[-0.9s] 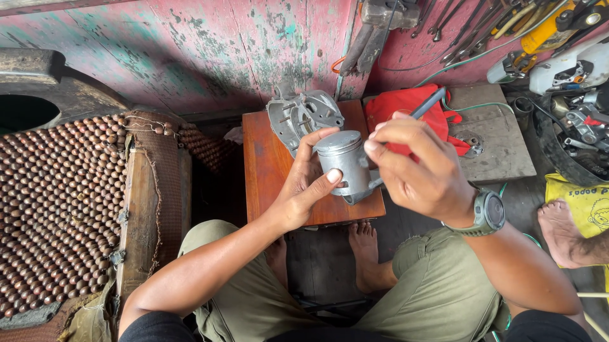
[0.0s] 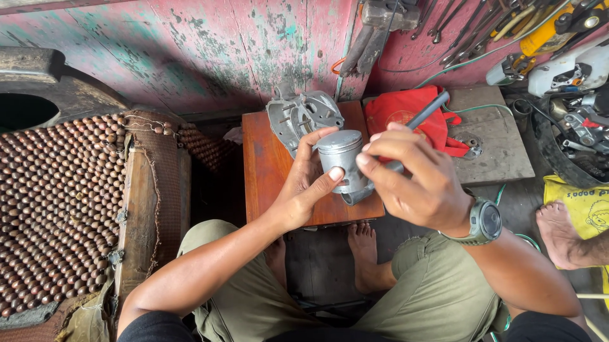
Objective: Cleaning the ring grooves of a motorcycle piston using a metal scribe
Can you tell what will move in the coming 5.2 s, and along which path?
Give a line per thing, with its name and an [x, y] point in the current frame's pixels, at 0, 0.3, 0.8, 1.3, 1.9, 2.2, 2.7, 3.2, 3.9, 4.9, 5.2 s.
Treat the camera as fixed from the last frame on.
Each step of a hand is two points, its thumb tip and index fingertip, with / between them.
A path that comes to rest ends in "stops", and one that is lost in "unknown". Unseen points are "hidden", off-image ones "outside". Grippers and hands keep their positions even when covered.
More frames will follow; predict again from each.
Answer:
silver motorcycle piston: [343, 161] [344, 162] [340, 159] [343, 160] [340, 158] [341, 159] [340, 158] [345, 158] [345, 156] [351, 152] [348, 151]
long gray metal scribe: [422, 116] [426, 110] [418, 118] [432, 106] [424, 115] [433, 109] [425, 114] [436, 104] [438, 104] [442, 104] [436, 108]
left hand: [339, 172]/[335, 128] [340, 174]/[336, 127] [338, 171]/[333, 128] [338, 169]/[333, 128] [338, 170]/[333, 127] [338, 168]/[331, 127] [338, 170]/[331, 126] [338, 169]/[332, 127] [343, 170]/[333, 118] [355, 183]/[334, 118] [353, 182]/[333, 116]
right hand: [369, 161]/[360, 162] [377, 150]/[366, 151] [365, 164]/[355, 166] [374, 150]/[365, 152] [365, 165]/[352, 167] [374, 152]/[363, 153] [365, 165]/[353, 168] [380, 141]/[370, 142] [381, 139]/[370, 140] [382, 139]/[372, 139] [372, 151]/[360, 154]

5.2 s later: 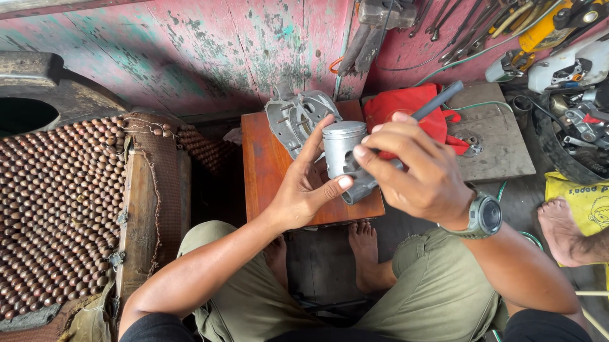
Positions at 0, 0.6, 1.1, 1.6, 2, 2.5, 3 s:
right hand: [367, 150]/[356, 153] [367, 153]/[354, 155] [368, 149]/[357, 152] [376, 142]/[364, 143] [372, 146]/[362, 147] [368, 152]/[357, 155] [383, 137]/[366, 135]

